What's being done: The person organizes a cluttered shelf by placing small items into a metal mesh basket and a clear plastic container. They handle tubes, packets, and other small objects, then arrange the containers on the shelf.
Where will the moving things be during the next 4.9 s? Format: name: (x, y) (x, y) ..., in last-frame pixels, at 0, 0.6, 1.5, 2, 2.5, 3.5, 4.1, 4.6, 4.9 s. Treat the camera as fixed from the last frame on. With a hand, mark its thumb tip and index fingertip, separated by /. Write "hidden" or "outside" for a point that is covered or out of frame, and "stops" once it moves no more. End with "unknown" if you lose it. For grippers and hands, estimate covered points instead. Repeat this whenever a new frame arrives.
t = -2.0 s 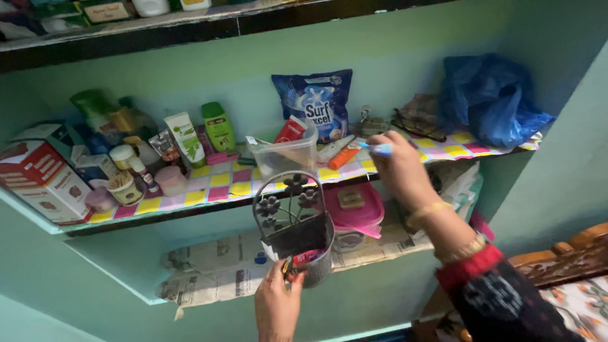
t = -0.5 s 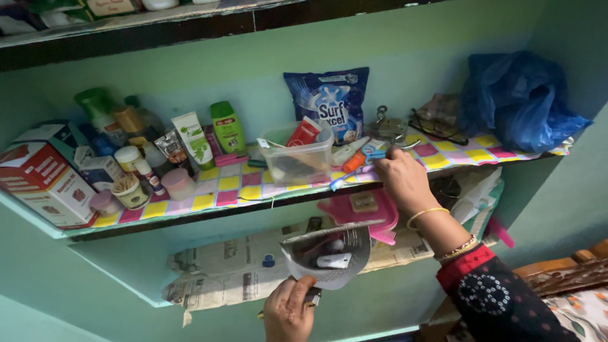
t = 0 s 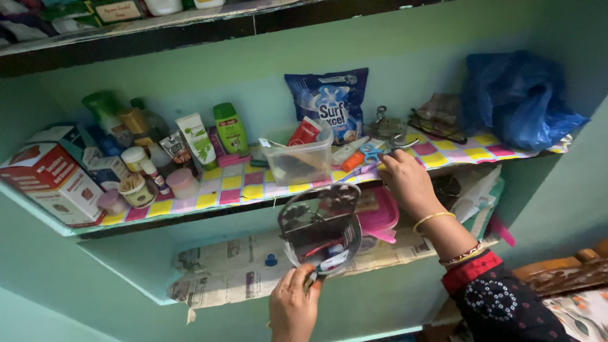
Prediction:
grey mesh basket with flower handle: (321, 236) (313, 231) (327, 249) (328, 237) (312, 244) (325, 245) (370, 236) (453, 153) (429, 126)
yellow and black toothbrush: (302, 287) (296, 283) (291, 305) (304, 306) (303, 291) (317, 289) (352, 283) (396, 196) (344, 146)
small red tube: (321, 249) (314, 244) (332, 244) (342, 245) (434, 130) (442, 141) stops
white tube with teal cap: (333, 260) (326, 254) (332, 259) (335, 262) (414, 133) (423, 143) (434, 148) hidden hidden
left hand: (318, 283)/(311, 269) (314, 274)/(305, 261) (335, 288)/(338, 272) (329, 283)/(321, 270) (312, 289)/(304, 278) (330, 286)/(321, 275) (371, 284)/(361, 271) (413, 190)/(405, 169) (347, 152)/(342, 153)
right hand: (381, 173)/(380, 157) (344, 228)/(348, 220) (326, 265)/(332, 266) (342, 275)/(338, 258) (417, 146)/(427, 129) (432, 142)/(452, 124) (445, 216)/(428, 185) (465, 202)/(482, 150) (434, 165)/(459, 121)

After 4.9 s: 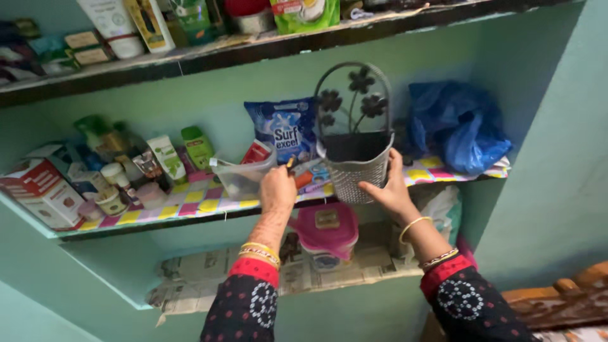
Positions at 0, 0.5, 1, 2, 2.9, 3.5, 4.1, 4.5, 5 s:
grey mesh basket with flower handle: (355, 150) (346, 151) (343, 149) (342, 146) (347, 155) (345, 157) (344, 151) (343, 153) (348, 158)
yellow and black toothbrush: (289, 167) (266, 195) (271, 186) (277, 166) (357, 138) (348, 129) (327, 113) (340, 99) (357, 116)
slim white tube: (306, 166) hidden hidden (291, 159) (365, 149) stops
left hand: (291, 172)/(287, 173) (304, 168)/(297, 171) (305, 168)/(300, 170) (287, 179)/(276, 176) (349, 160)/(352, 157) (353, 150)/(352, 145) (363, 85)/(360, 87) (382, 93)/(391, 84) (380, 128)/(366, 124)
right hand: (358, 185)/(384, 146) (345, 190)/(384, 153) (342, 189)/(380, 152) (339, 187)/(379, 152) (337, 187)/(378, 154) stops

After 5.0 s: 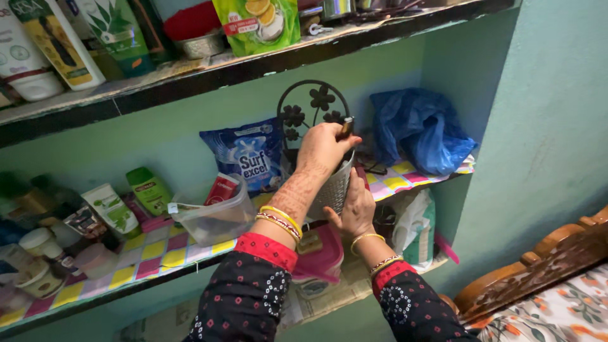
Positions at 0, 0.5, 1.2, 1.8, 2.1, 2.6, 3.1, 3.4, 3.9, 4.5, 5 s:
grey mesh basket with flower handle: (331, 176) (326, 176) (319, 168) (319, 167) (315, 167) (322, 165) (324, 172) (317, 168) (308, 168) stops
purple and blue toothbrush: hidden hidden (253, 233) (269, 201) (261, 147) (307, 165) (338, 157) (330, 156) stops
yellow and black toothbrush: (345, 135) (339, 153) stops
left hand: (360, 141)/(344, 139) (340, 141)/(334, 136) (297, 201)/(284, 186) (267, 205)/(256, 205) (255, 148)/(247, 144) (303, 135)/(302, 129) (327, 151)/(324, 139) (292, 154)/(272, 140) (316, 210)/(265, 176) (279, 203)/(266, 182) (283, 204)/(279, 201)
right hand: (322, 208)/(356, 169) (322, 208)/(356, 168) (322, 205)/(352, 167) (325, 204)/(357, 167) (321, 205)/(355, 168) (322, 205)/(357, 168) (320, 207)/(356, 167) (320, 206)/(354, 167) (329, 198)/(345, 169) (365, 179)/(369, 159) (343, 185)/(355, 161)

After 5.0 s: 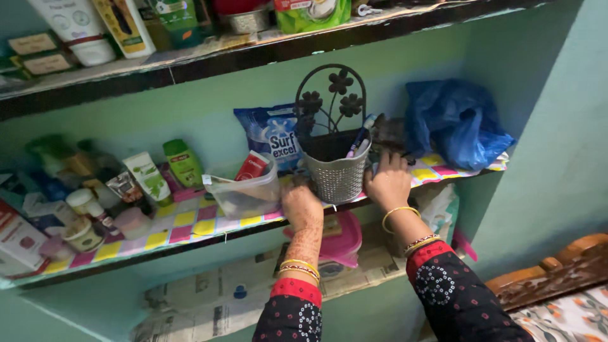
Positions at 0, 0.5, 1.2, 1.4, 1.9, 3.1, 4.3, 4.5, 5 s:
small red tube: hidden hidden hidden hidden hidden hidden (401, 155) (401, 130) (407, 159)
orange and white tube: hidden (307, 194) (295, 216) (306, 208) (375, 192) (317, 148) (310, 148) stops
left hand: (307, 185)/(303, 181) (308, 201)/(300, 188) (267, 234)/(263, 230) (276, 234)/(276, 232) (352, 229)/(337, 203) (354, 199)/(301, 164) stops
right hand: (369, 171)/(383, 148) (371, 170)/(387, 150) (373, 163)/(388, 148) (395, 158)/(403, 144) (384, 175)/(387, 154) (324, 152)/(328, 147) (410, 146)/(418, 147) (425, 108)/(424, 109) (415, 140)/(410, 140)

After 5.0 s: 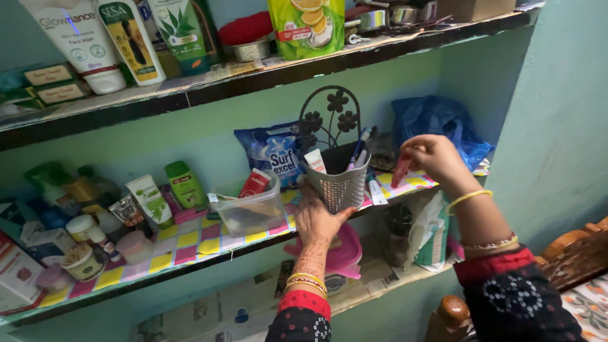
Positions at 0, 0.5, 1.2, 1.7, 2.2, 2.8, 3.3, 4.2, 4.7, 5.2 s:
small red tube: (401, 168) (401, 176) (329, 160) (324, 164) (318, 165) (319, 164) (322, 168) (329, 166) hidden hidden
white tube with teal cap: (375, 190) (375, 190) (375, 190) (375, 190) (375, 190) (375, 190) (375, 190) (375, 190) (374, 189) (366, 135)
right hand: (407, 150)/(402, 150) (405, 154)/(400, 149) (332, 151)/(327, 146) (323, 156)/(325, 150) (327, 161)/(321, 156) (322, 174)/(326, 168) (318, 165)/(315, 161) (341, 142)/(339, 140) (381, 206)/(375, 199) (379, 132)/(382, 126)

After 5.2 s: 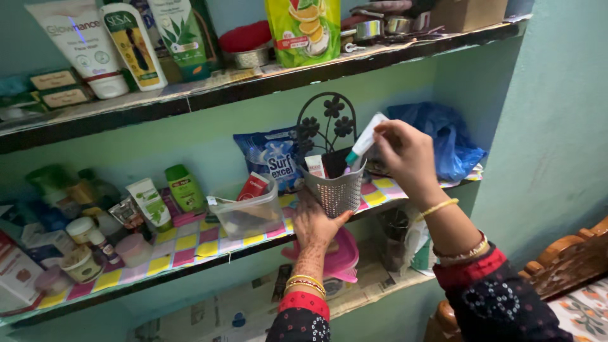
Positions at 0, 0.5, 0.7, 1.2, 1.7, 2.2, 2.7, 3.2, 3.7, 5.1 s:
grey mesh basket with flower handle: (333, 170) (332, 171) (332, 172) (338, 170) (345, 165) (347, 166) (346, 167) (349, 170) (347, 169) (318, 164)
white tube with teal cap: (366, 139) (334, 157) (330, 168) (347, 166) stops
left hand: (351, 214)/(299, 186) (351, 215)/(297, 185) (351, 214)/(298, 184) (351, 215)/(306, 188) (309, 207)/(306, 199) (309, 203)/(305, 203) (334, 138)/(332, 137) (346, 165)/(345, 164) (348, 147)/(337, 130) (343, 196)/(288, 175)
right hand: (378, 135)/(381, 129) (340, 152)/(342, 144) (339, 152)/(340, 150) (342, 190)/(372, 158) (366, 176)/(378, 156) (362, 178)/(377, 159) (354, 181)/(375, 160) (353, 183)/(376, 162) (353, 183)/(375, 162) (377, 140)/(381, 140)

